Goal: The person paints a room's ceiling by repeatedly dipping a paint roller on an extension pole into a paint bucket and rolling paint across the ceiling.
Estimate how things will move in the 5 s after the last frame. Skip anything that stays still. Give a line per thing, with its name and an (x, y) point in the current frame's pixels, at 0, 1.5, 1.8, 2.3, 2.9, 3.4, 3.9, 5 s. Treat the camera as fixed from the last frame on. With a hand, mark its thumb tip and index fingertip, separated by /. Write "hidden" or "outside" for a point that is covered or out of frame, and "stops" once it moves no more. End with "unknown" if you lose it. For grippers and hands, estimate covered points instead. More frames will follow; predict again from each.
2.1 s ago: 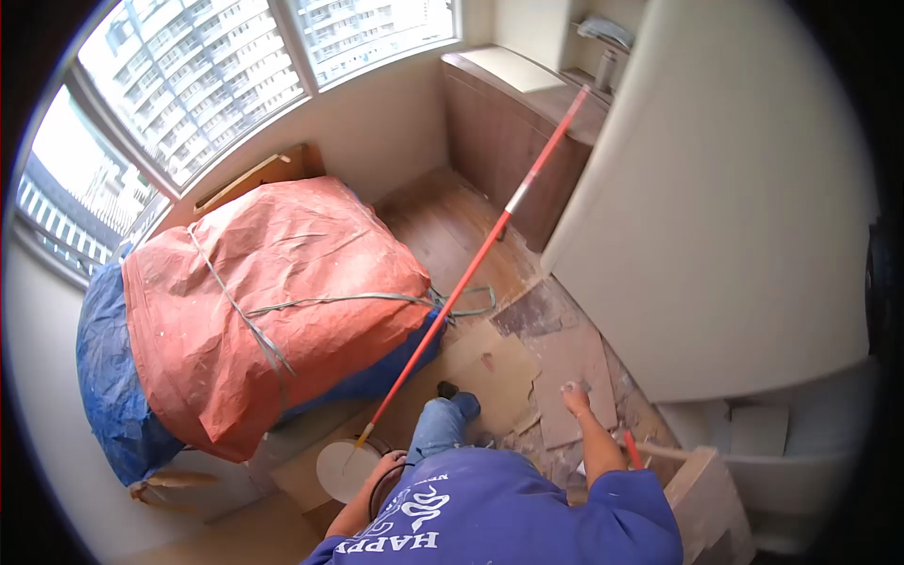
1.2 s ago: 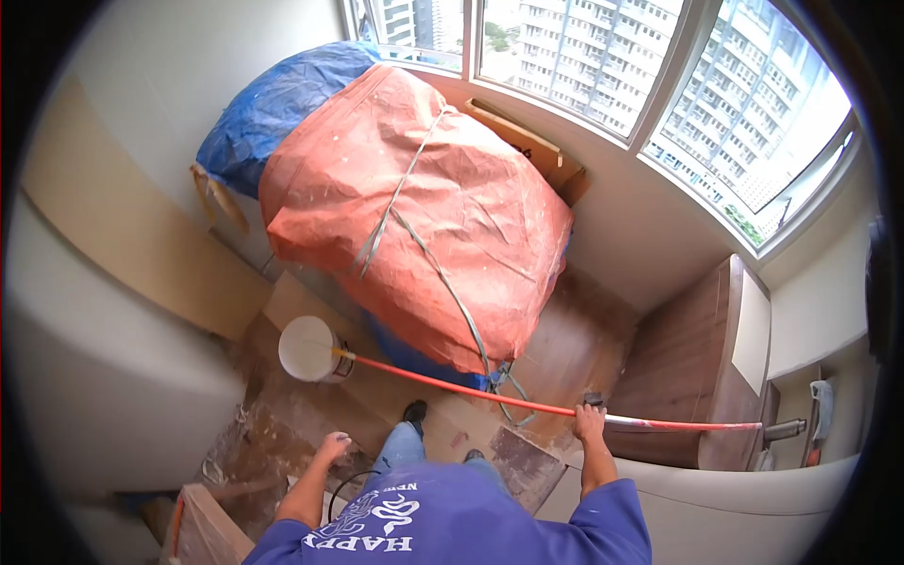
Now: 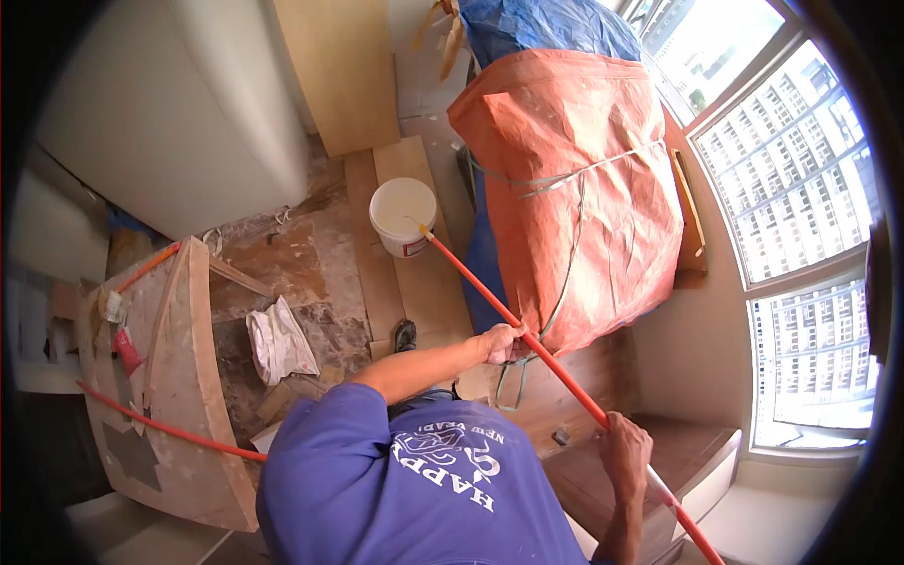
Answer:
paint roller on orange extension pole: (557, 369) (548, 279) (541, 287) (543, 299) (537, 313) (513, 318) (530, 348) (517, 344)
left hand: (526, 322)/(534, 333) (494, 244)/(502, 249) (497, 256)/(502, 259) (502, 266)/(505, 269) (502, 268)/(504, 280) (499, 283)/(504, 301) (503, 304)/(512, 319) (512, 313)/(519, 330)
right hand: (606, 433)/(611, 425) (691, 363)/(691, 340) (680, 363)/(680, 339) (674, 383)/(675, 363) (661, 421)/(666, 397) (648, 449)/(656, 429) (642, 475)/(646, 458) (626, 466)/(631, 453)

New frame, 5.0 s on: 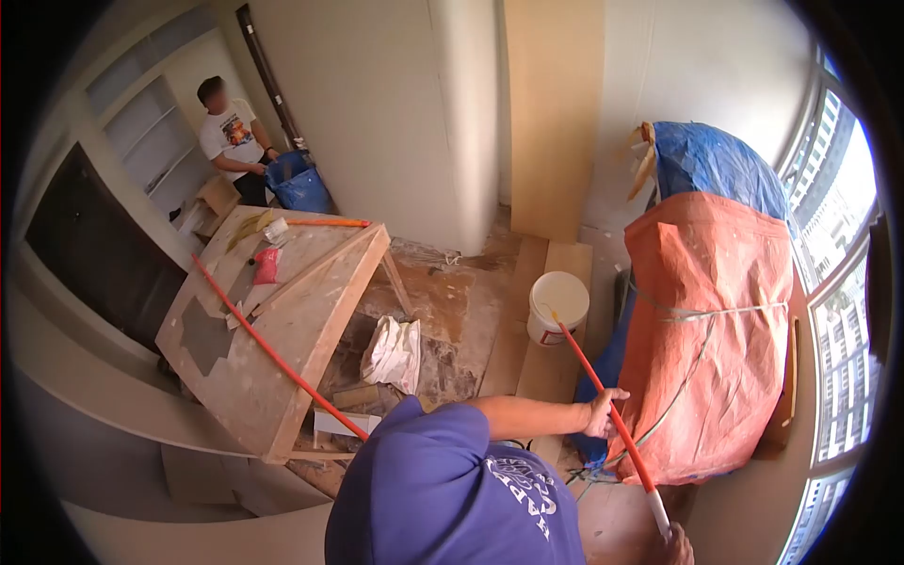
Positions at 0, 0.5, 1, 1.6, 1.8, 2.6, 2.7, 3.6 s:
paint roller on orange extension pole: (619, 422) (617, 436) (615, 450) (620, 470) (617, 452) (626, 461) (626, 462) (674, 496)

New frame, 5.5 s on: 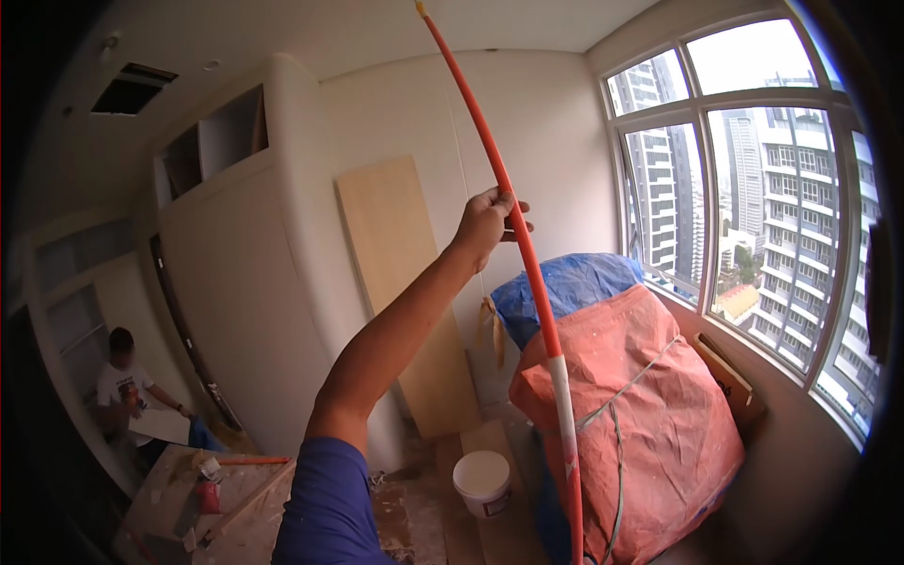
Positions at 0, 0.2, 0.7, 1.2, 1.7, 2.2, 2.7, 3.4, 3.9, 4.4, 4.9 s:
paint roller on orange extension pole: (521, 233) (518, 211) (512, 196) (483, 176) (461, 161) (454, 159) (481, 182) (529, 225) (536, 209) (507, 180) (482, 167)
left hand: (512, 195)/(522, 197) (525, 219)/(533, 219) (544, 307)/(554, 308) (513, 246)/(519, 247) (487, 213)/(492, 211) (480, 204)/(486, 204) (512, 265)/(516, 259) (572, 435)/(582, 383) (588, 383)/(587, 345) (548, 262)/(544, 260) (513, 217)/(509, 219)
right hand: (579, 563)/outside (579, 548)/(571, 555) (576, 490)/(568, 503) (547, 397)/(544, 409) (518, 334)/(513, 348) (509, 317)/(503, 331) (540, 412)/(537, 425) (576, 547)/(571, 550) (590, 518)/(583, 525) (569, 404)/(567, 416) (535, 333)/(534, 344)

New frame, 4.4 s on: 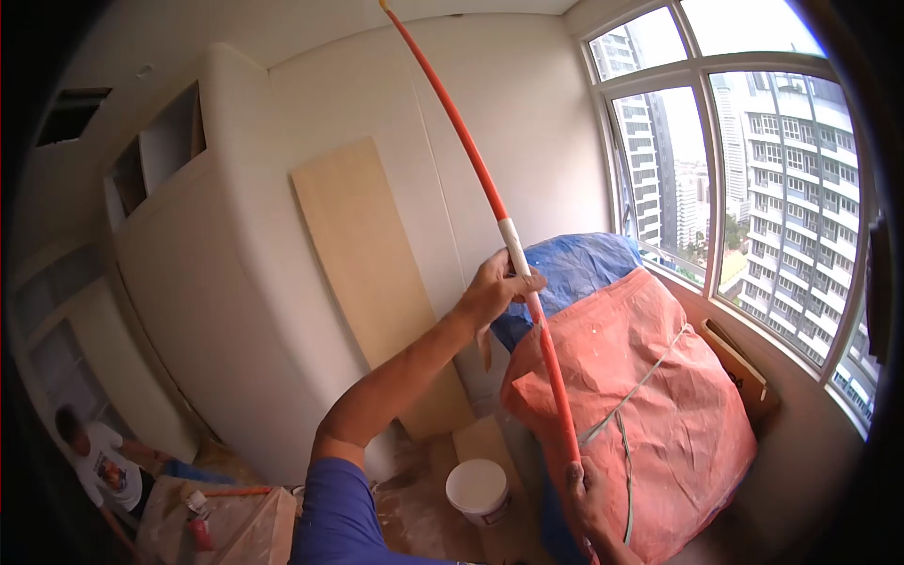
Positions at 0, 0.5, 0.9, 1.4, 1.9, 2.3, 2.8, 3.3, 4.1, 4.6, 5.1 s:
paint roller on orange extension pole: (472, 153) (440, 140) (429, 138) (453, 157) (531, 202) (567, 235) (549, 182) (502, 147) (464, 125) (482, 131) (562, 186)
left hand: (542, 277)/(535, 271) (487, 204)/(482, 208) (474, 195)/(470, 200) (508, 272)/(505, 259) (615, 492)/(621, 395) (652, 541)/(657, 442) (643, 416)/(640, 359) (555, 250)/(551, 232) (502, 174)/(503, 179) (530, 208)/(529, 210) (634, 414)/(644, 347)
right hand: (573, 463)/(570, 472) (526, 360)/(525, 372) (512, 343)/(511, 358) (546, 435)/(546, 445) (605, 560)/(599, 561) outside (624, 534)/(620, 536) (596, 423)/(592, 437) (551, 328)/(546, 343) (579, 385)/(573, 400) (625, 528)/(615, 532)

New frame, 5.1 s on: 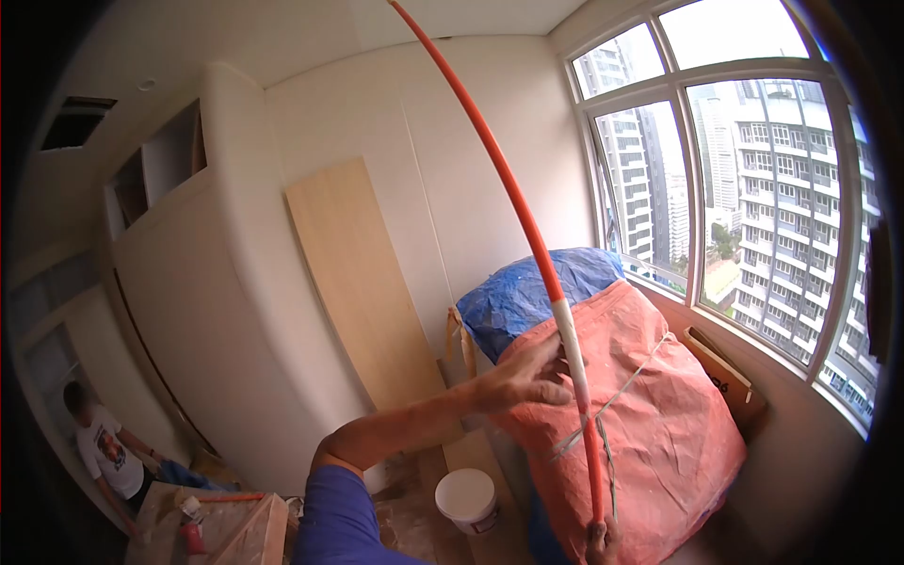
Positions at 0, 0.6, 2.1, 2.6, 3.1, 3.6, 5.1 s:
paint roller on orange extension pole: (520, 205) (572, 229) (443, 142) (487, 168) (565, 208) (572, 350) (587, 556)
left hand: (570, 397)/(586, 342) (616, 524)/(641, 421) (478, 181)/(484, 190) (532, 283)/(544, 277) (616, 466)/(640, 378) (562, 406)/(580, 331) (556, 537)/(564, 540)
right hand: (599, 523)/(591, 528) outside (535, 329)/(531, 345) (587, 444)/(580, 459) (635, 551)/(624, 557) outside unknown

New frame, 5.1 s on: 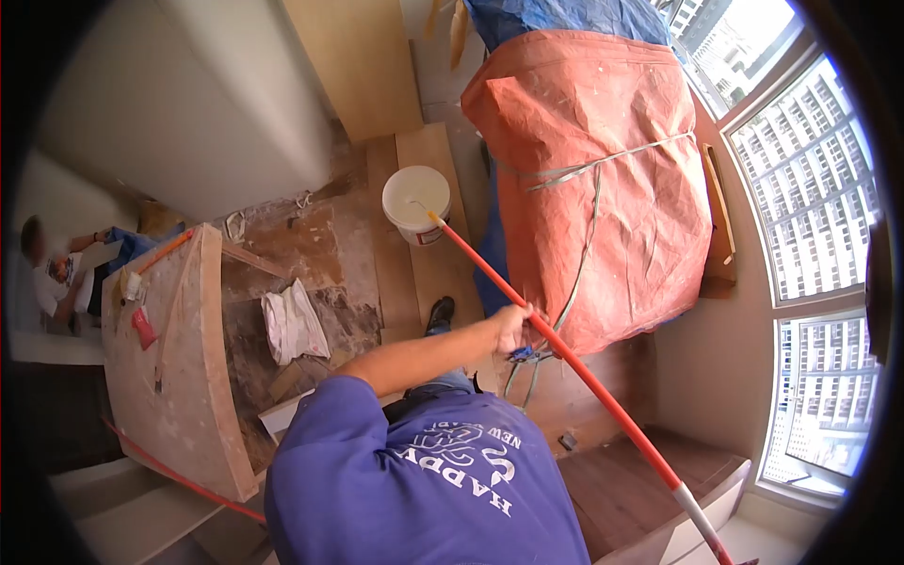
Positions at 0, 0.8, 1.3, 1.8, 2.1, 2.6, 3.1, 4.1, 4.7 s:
paint roller on orange extension pole: (575, 364) (546, 269) (539, 290) (535, 331) (533, 355) (544, 364) (540, 370) (547, 383) (554, 407)
left hand: (530, 302)/(538, 312) (510, 250)/(516, 252) (511, 266)/(516, 268) unknown

